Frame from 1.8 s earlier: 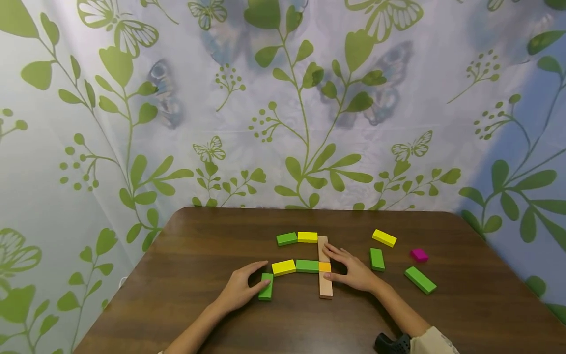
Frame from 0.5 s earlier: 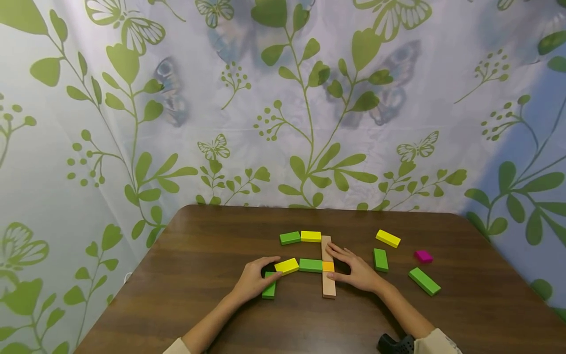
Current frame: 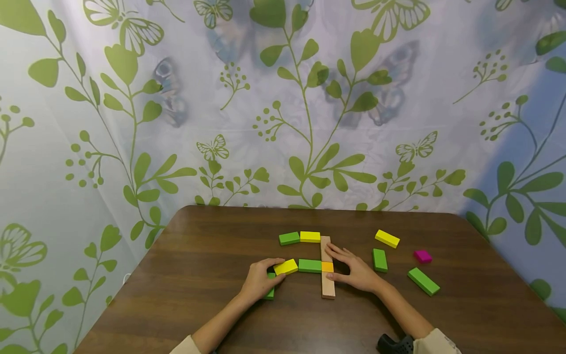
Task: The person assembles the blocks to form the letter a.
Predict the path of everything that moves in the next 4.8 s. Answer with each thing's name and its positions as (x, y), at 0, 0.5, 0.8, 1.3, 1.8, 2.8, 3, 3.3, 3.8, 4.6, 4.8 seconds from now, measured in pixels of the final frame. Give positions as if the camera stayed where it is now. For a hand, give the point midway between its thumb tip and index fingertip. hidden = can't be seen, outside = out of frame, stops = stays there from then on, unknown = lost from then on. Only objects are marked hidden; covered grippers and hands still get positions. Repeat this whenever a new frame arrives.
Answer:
left hand: (289, 269) (289, 270) (289, 270) (282, 272) (272, 287) stops

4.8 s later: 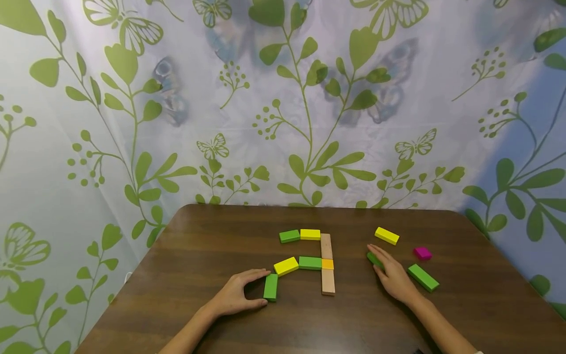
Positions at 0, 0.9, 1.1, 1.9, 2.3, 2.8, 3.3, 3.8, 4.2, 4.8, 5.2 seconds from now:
green rectangular block: (376, 261) (374, 277) (364, 286) (301, 315) (295, 310) (291, 308) stops
right hand: (376, 257) (379, 279) (372, 287) (308, 317) (299, 313) unknown

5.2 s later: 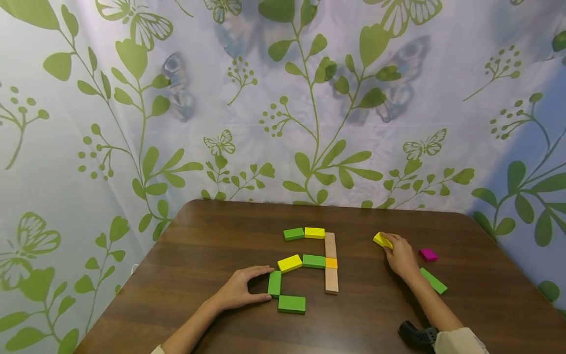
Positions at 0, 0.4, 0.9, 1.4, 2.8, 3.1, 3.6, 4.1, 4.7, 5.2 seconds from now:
yellow rectangular block: (384, 241) (370, 258) (339, 309) (324, 310) (320, 309) stops
right hand: (388, 240) (373, 259) (342, 310) (321, 310) (307, 309) (307, 308) (308, 310) (309, 315) stops

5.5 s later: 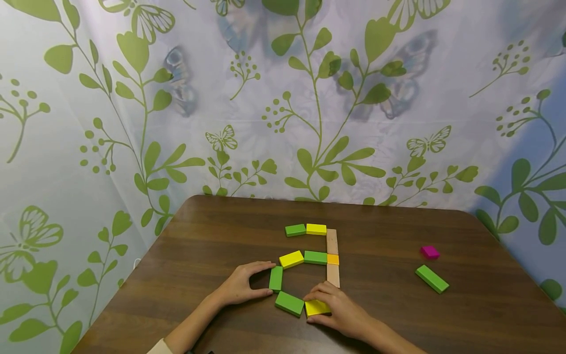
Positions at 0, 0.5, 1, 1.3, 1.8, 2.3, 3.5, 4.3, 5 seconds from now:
left hand: (278, 279) (277, 278) (289, 258) (298, 260) (296, 258) (298, 257) (277, 272) (277, 270) (275, 266)
right hand: (309, 312) (312, 307) (330, 277) (372, 247) (426, 243) (426, 244) stops

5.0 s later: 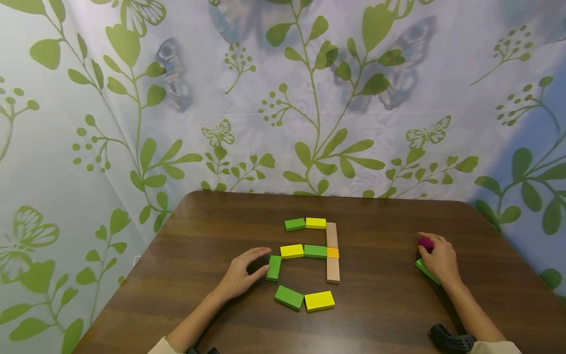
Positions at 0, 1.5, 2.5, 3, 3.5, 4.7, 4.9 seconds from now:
right hand: (425, 241) (422, 237) (294, 298) (293, 297) (292, 298) (313, 302) (312, 303)

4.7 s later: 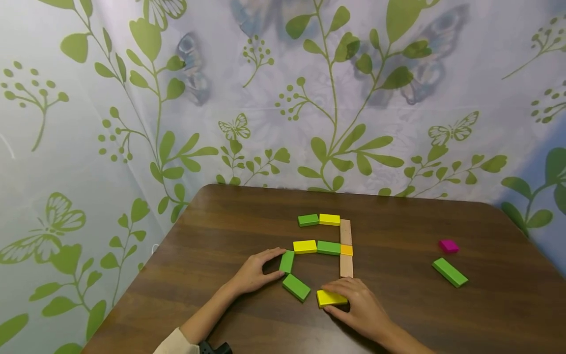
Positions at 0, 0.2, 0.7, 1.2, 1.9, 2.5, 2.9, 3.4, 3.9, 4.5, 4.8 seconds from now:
small magenta block: (448, 246) (448, 246) (448, 246) (448, 246) (445, 244) (416, 245) (362, 287) (357, 295) (346, 287) stops
right hand: (326, 299) (325, 299) (322, 297) (321, 294) (438, 234) (418, 246) (363, 287) (362, 299) (354, 292) (350, 292) (350, 291)

